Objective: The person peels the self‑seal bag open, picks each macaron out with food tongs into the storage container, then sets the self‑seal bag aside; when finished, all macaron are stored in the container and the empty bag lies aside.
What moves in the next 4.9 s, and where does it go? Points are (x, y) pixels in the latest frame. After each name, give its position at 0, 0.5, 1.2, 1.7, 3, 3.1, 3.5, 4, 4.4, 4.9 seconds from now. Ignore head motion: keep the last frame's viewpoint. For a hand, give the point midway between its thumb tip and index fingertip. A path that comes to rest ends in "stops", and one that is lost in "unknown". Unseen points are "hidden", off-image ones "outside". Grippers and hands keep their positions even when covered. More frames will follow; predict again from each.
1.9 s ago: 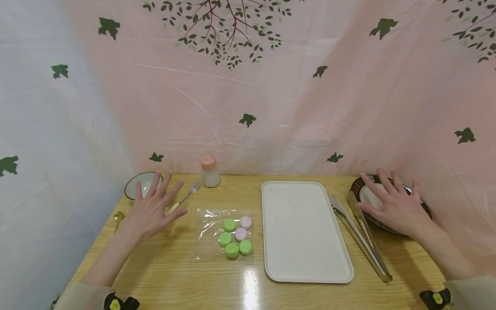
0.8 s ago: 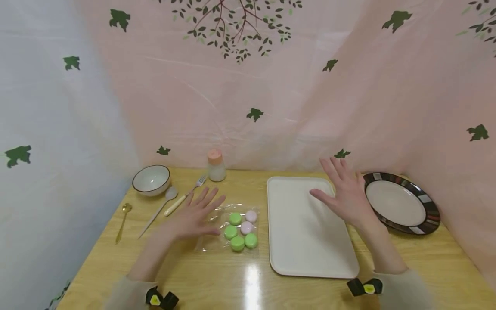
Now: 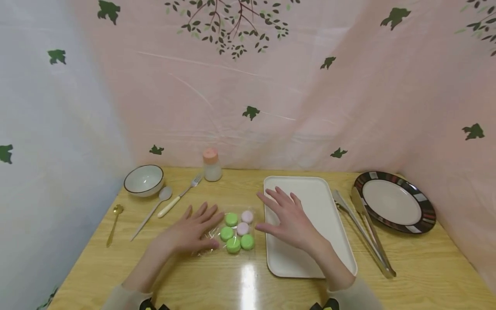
right hand: (258, 210) (250, 232) (250, 259) (250, 256) (256, 253) (256, 253) (259, 251) (261, 249) (254, 246) (260, 242)

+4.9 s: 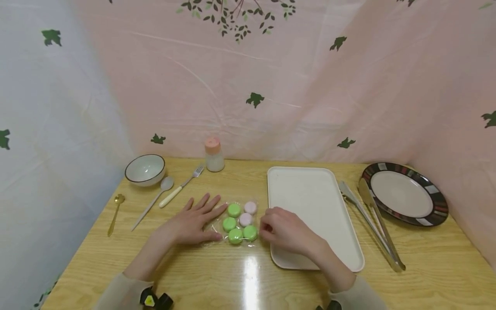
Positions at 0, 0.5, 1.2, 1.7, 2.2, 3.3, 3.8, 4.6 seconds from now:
right hand: (263, 234) (257, 234) (260, 230) (260, 229) (256, 227) (257, 222) (265, 221) (269, 213)

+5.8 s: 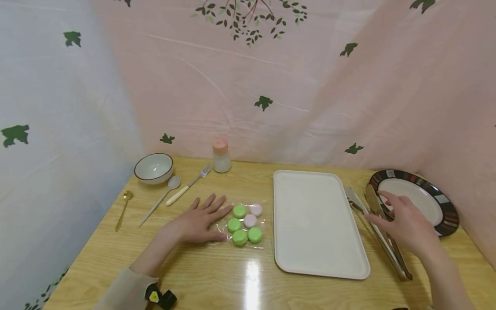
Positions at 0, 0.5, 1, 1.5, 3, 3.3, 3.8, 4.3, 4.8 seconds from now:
clear self-seal plastic bag: hidden hidden (236, 224) (235, 223) (235, 227) (235, 226) (232, 222) (228, 220) (226, 219)
metal food tongs: (381, 232) (381, 232) (380, 231) (375, 214) (313, 200) (312, 201) (311, 203) (313, 205) (308, 210)
green macaron: (255, 234) (255, 234) (255, 234) (255, 234) (255, 234) (255, 234) (254, 232) (249, 231) (245, 231)
right hand: (373, 204) (373, 213) (376, 214) (369, 197) (306, 200) (305, 201) (305, 203) (307, 206) (299, 213)

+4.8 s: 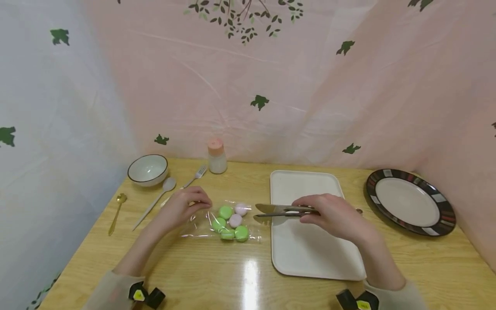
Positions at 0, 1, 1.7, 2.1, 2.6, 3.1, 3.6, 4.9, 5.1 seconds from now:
metal food tongs: (305, 212) (290, 221) (293, 216) (289, 222) (286, 223) (286, 222) (291, 221) (302, 213) (302, 212)
green macaron: (242, 233) (240, 233) (240, 233) (240, 233) (240, 233) (240, 232) (244, 228) (249, 225) (249, 225)
right hand: (297, 215) (282, 224) (284, 220) (281, 225) (278, 227) (278, 227) (282, 224) (292, 216) (291, 215)

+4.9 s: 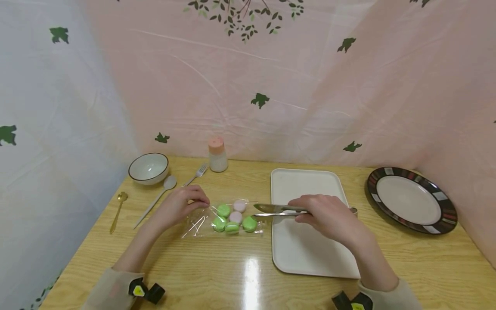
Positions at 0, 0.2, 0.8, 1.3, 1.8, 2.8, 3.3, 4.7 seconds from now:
metal food tongs: (303, 211) (302, 210) (296, 216) (293, 219) (296, 215) (306, 209) (303, 212) (318, 200)
green macaron: (250, 224) (250, 224) (248, 224) (248, 224) (250, 220) (250, 221) (254, 222) (275, 196)
right hand: (293, 215) (291, 214) (287, 221) (284, 224) (287, 220) (296, 213) (293, 216) (308, 203)

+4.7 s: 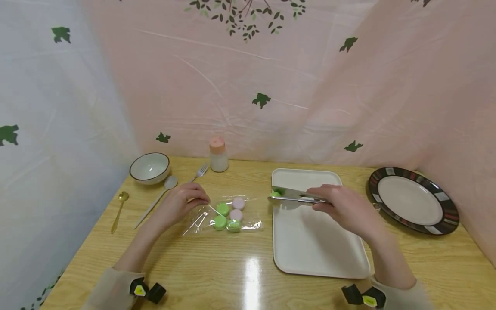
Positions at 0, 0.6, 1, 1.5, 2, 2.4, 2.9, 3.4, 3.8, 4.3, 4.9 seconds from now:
metal food tongs: (319, 200) (331, 191) (329, 192) (331, 192) (332, 192) (323, 192) (306, 205) (294, 209) (306, 201) (293, 209) (283, 212)
green macaron: (277, 195) (293, 186) stops
right hand: (309, 203) (324, 192) (322, 193) (324, 193) (325, 193) (317, 193) (297, 206) (288, 212) (295, 205) (285, 212) (275, 216)

